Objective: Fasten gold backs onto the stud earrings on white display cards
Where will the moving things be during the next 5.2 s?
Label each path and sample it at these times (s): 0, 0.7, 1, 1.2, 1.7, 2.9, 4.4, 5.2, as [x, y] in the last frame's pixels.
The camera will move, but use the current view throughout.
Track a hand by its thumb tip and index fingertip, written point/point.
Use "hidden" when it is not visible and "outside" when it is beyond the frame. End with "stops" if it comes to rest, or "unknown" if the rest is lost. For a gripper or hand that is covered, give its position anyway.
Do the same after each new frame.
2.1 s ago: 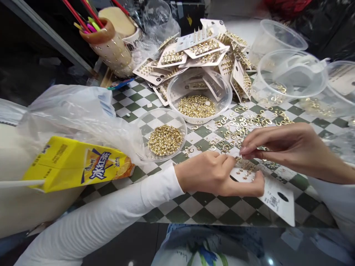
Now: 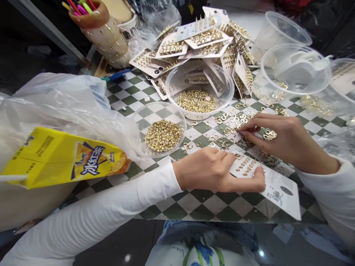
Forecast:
white earring display card: [265, 181] [265, 180] [264, 180] [264, 181] [266, 183] [264, 188] [263, 191] [268, 178]
left hand: [230, 168]/[257, 171] [231, 163]/[257, 171] [233, 166]/[256, 172] [233, 166]/[256, 173] [235, 166]/[254, 171] [234, 175]/[254, 176] [232, 174]/[254, 179] [230, 165]/[253, 169]
right hand: [243, 135]/[239, 136] [233, 139]/[231, 138] [238, 136]/[236, 139] [242, 149]/[243, 150] [241, 159]/[241, 160] [239, 160]/[239, 163] [243, 165]/[241, 164] [231, 134]/[232, 132]

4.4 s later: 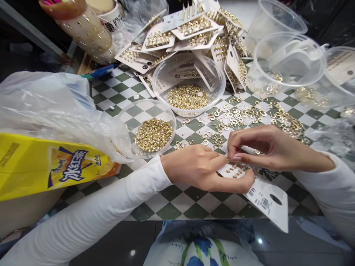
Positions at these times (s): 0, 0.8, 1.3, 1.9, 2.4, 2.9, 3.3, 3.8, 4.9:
white earring display card: [256, 188] [262, 175] [261, 158] [239, 130] [217, 107] [219, 105] [221, 113] [224, 116] [230, 117]
left hand: [226, 172]/[247, 176] [223, 163]/[246, 165] [236, 166]/[242, 154] [241, 146]/[230, 118] [205, 125]/[215, 131] [211, 129]/[204, 141] [214, 139]/[209, 141] [216, 142]/[217, 143] [216, 144]/[222, 137]
right hand: [235, 163]/[234, 161] [223, 131]/[224, 128] [213, 126]/[217, 129] [235, 130]/[236, 109] [239, 138]/[238, 126] [236, 140]/[237, 143] [234, 148]/[260, 150] [231, 154]/[263, 174] [231, 154]/[266, 172]

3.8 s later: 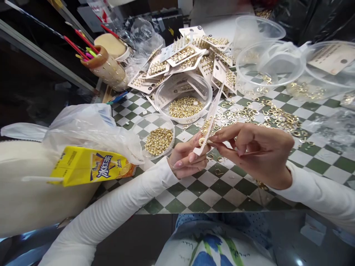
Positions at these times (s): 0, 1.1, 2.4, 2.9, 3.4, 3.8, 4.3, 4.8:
white earring display card: [210, 120] [212, 120] [212, 119] [209, 119] [211, 119] [213, 120] [223, 132] [221, 135]
left hand: [204, 141]/[209, 142] [204, 143]/[208, 137] [208, 137]/[210, 136] [204, 137]/[206, 138] [203, 136]/[206, 137] [207, 137]/[213, 134] [227, 144]/[221, 126] [228, 150]/[220, 129]
right hand: [215, 149]/[242, 163] [217, 149]/[244, 161] [215, 145]/[224, 146] [213, 146]/[212, 143] [214, 143]/[213, 141] [214, 144]/[214, 144] [235, 137]/[236, 135] [235, 116]/[232, 118]

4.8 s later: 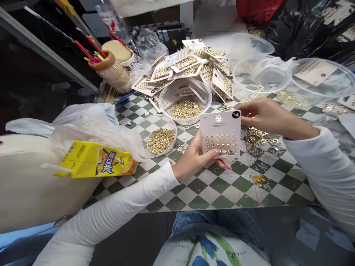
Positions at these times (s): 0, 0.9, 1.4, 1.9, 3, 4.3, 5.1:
white earring display card: [220, 134] [195, 121] [192, 110] hidden [206, 114] [204, 114] [203, 114]
left hand: [227, 148]/[219, 129] [208, 138]/[198, 124] [196, 130]/[191, 111] unknown
right hand: [232, 118]/[229, 121] [227, 158]/[225, 156] [219, 156]/[220, 158] [217, 130]/[214, 126] [211, 134]/[211, 136] [221, 125]/[215, 121] [254, 99]/[254, 91]

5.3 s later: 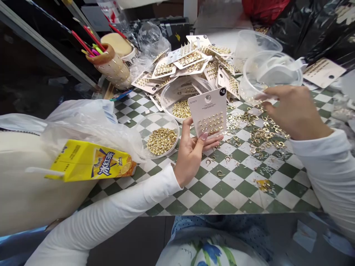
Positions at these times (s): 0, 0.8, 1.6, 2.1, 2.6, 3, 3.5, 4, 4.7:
white earring display card: [208, 115] [210, 116] [212, 119] [220, 124] [221, 125] [223, 125] [221, 125] [218, 123] [218, 123]
left hand: [210, 131]/[200, 118] [219, 136]/[202, 118] [218, 132]/[203, 120] [222, 136]/[214, 127] [223, 137]/[210, 123] [225, 137]/[209, 126] [223, 136]/[207, 126] stops
right hand: [264, 102]/[257, 98] [251, 105]/[246, 99] [242, 123]/[241, 123] [233, 128]/[233, 131] [235, 138]/[235, 141] [246, 131]/[240, 135] [236, 129]/[238, 133] [235, 121]/[237, 126] [236, 120]/[239, 124]

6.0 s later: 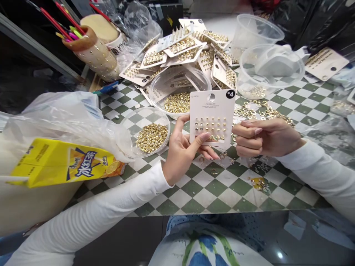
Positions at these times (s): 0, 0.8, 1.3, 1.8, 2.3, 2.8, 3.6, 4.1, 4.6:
right hand: [239, 122]/[262, 134] [236, 116]/[231, 120] unknown

